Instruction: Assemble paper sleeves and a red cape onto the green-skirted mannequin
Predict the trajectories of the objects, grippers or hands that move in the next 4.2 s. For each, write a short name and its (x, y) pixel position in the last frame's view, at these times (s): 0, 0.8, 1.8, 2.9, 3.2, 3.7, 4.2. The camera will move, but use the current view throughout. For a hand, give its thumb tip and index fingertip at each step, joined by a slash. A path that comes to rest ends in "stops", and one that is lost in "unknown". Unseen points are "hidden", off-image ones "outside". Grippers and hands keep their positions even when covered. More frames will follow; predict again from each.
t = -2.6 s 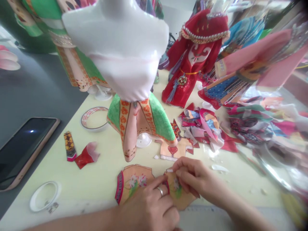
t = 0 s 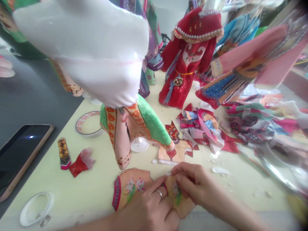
small white tape strip: (169, 173) (171, 172) (180, 179) (177, 176) (185, 189) (171, 203) (161, 196)
left hand: (186, 227)/(172, 216) (184, 221)/(172, 217) (173, 209)/(181, 202) (162, 183)/(168, 173) (132, 201)/(141, 189) outside/(134, 221) outside/(128, 216)
right hand: (177, 176)/(172, 181) (181, 175)/(172, 171) (194, 180)/(185, 183) (189, 190)/(192, 197) (188, 190)/(190, 194) (171, 201)/(178, 207) (164, 196)/(170, 202)

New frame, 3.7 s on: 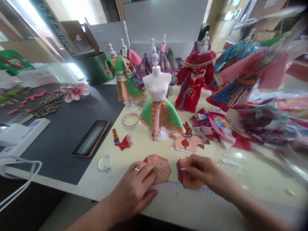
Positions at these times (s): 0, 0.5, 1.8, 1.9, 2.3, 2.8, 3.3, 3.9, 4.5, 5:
small white tape strip: (183, 169) (176, 162) (149, 156) stops
left hand: (155, 187)/(158, 176) (152, 185)/(155, 170) (146, 174)/(149, 168) (146, 175)/(149, 168) (145, 173)/(149, 167) (145, 174)/(149, 170) (146, 174)/(150, 167) (147, 173)/(150, 166) stops
right hand: (183, 167)/(188, 173) (178, 161)/(182, 167) (154, 157)/(153, 163) (154, 157)/(154, 163) (154, 157)/(154, 163) (153, 155)/(154, 163) (153, 155)/(155, 164) (153, 154)/(155, 164) stops

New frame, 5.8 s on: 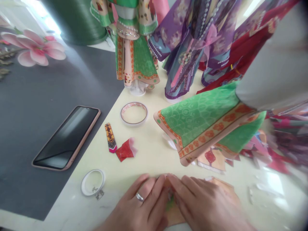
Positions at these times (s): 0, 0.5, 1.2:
left hand: (163, 208)/(169, 188) (164, 211)/(171, 189) (168, 216)/(179, 195)
right hand: (180, 193)/(172, 188) (185, 197)/(171, 176) (187, 198)/(179, 191)

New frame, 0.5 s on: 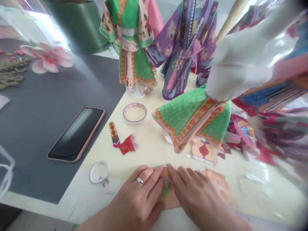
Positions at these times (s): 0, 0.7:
left hand: (162, 194)/(168, 176) (165, 198)/(174, 179)
right hand: (181, 185)/(169, 167) (182, 184)/(175, 179)

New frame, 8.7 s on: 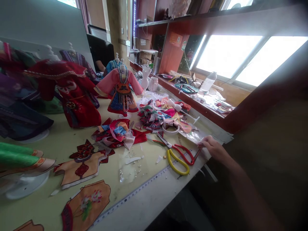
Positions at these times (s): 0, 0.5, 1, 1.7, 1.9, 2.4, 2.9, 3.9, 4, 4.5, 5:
thin pink rhinestone strip: (198, 153) (198, 153) (200, 151) (201, 150) (201, 144) (194, 147) (187, 153) outside outside outside outside
right hand: (202, 140)/(201, 143) (204, 139)/(205, 141) (204, 140)/(204, 141) (205, 139)/(206, 141) (212, 135)/(213, 137) (207, 141)/(208, 142) (199, 141)/(199, 141) outside outside outside outside

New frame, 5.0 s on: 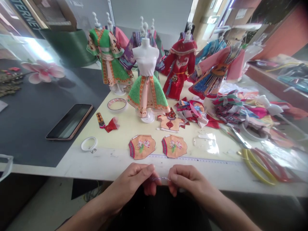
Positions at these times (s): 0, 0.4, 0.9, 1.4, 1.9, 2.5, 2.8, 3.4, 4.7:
left hand: (156, 164)/(161, 186) (156, 165)/(157, 186) (153, 158)/(158, 183) (153, 160)/(158, 187) (160, 173)/(156, 188) (158, 165)/(161, 190) (158, 166)/(161, 186) (159, 181)/(164, 179) (159, 184)/(163, 180)
right hand: (169, 176)/(172, 189) (171, 172)/(174, 183) (174, 163)/(171, 181) (170, 169)/(175, 184) (168, 173)/(165, 180) (165, 182)/(169, 191) (165, 184)/(169, 195) (167, 185)/(165, 189) (170, 181)/(169, 182)

